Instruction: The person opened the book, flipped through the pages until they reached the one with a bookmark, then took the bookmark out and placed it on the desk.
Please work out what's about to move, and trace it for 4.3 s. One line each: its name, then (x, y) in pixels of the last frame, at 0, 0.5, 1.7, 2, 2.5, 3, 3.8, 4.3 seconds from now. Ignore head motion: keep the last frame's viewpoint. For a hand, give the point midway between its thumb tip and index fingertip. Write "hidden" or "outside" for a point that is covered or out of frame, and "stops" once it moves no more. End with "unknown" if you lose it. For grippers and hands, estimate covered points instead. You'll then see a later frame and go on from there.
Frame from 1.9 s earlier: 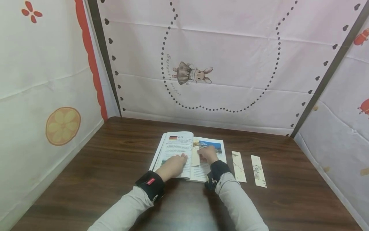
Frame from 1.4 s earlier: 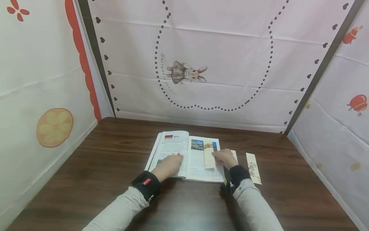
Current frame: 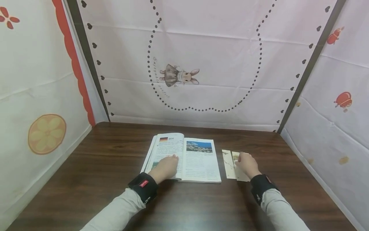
left hand: (170, 161) (169, 161) (176, 169) (181, 170) (176, 166) (160, 149) (171, 172) (171, 168)
right hand: (228, 163) (206, 176) (205, 162) (198, 155) (194, 149) (204, 169) (204, 173) (205, 173)

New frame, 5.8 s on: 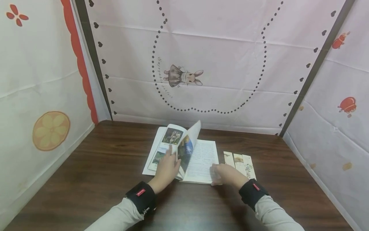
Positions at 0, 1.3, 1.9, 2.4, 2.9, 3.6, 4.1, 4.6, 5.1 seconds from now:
left hand: (172, 157) (174, 166) (181, 172) (174, 164) (163, 147) (173, 163) (172, 167) (179, 173) (178, 163)
right hand: (205, 177) (208, 173) (199, 157) (200, 155) (206, 175) (205, 175) (210, 171) (199, 155) (194, 148)

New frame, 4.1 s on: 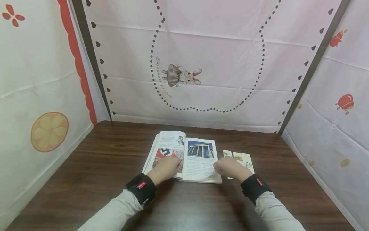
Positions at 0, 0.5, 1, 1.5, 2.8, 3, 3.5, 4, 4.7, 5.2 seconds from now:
cream bookmark with brown drawing: hidden hidden (190, 160) (190, 160) (189, 155) (188, 155) (186, 155) (188, 154) (213, 157) (245, 163)
left hand: (172, 166) (179, 172) (177, 162) (159, 147) (168, 164) (168, 164) (169, 166) stops
right hand: (209, 170) (199, 154) (193, 147) (201, 173) (187, 150) (185, 149) (182, 153) (184, 153) (207, 155) (238, 161)

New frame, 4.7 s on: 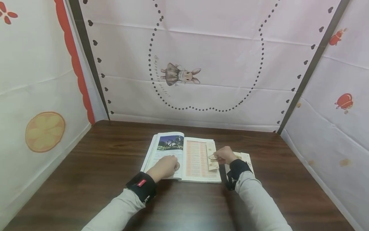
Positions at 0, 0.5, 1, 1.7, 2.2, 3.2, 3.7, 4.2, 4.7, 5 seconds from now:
cream bookmark with brown drawing: (212, 157) (245, 162) (259, 168) stops
left hand: (169, 168) (169, 167) (168, 168) (169, 168) (170, 166) (175, 175) (178, 171) (172, 160) (158, 147) (167, 149)
right hand: (206, 154) (237, 161) (254, 166) (228, 158) (202, 172) (202, 162) (194, 153) (202, 163) (204, 173) (204, 175)

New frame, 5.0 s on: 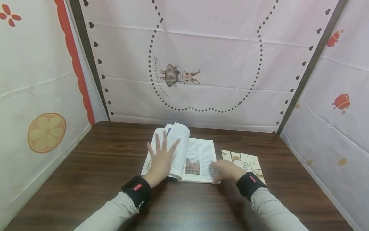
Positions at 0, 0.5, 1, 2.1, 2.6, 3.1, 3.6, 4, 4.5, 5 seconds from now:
left hand: (167, 149) (172, 162) (170, 163) (179, 172) (176, 168) (171, 157) (161, 153) (158, 150) (169, 162) (169, 168)
right hand: (204, 175) (203, 174) (203, 174) (195, 156) (192, 152) (200, 164) (202, 175) stops

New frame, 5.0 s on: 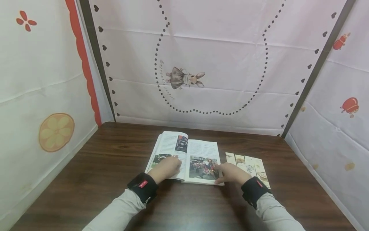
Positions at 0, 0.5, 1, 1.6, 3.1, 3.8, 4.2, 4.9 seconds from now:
left hand: (173, 169) (175, 173) (184, 174) (177, 161) (174, 163) (178, 167) (184, 169) (164, 150)
right hand: (206, 175) (205, 170) (194, 156) (199, 153) (207, 176) (202, 161) (195, 155) (205, 167)

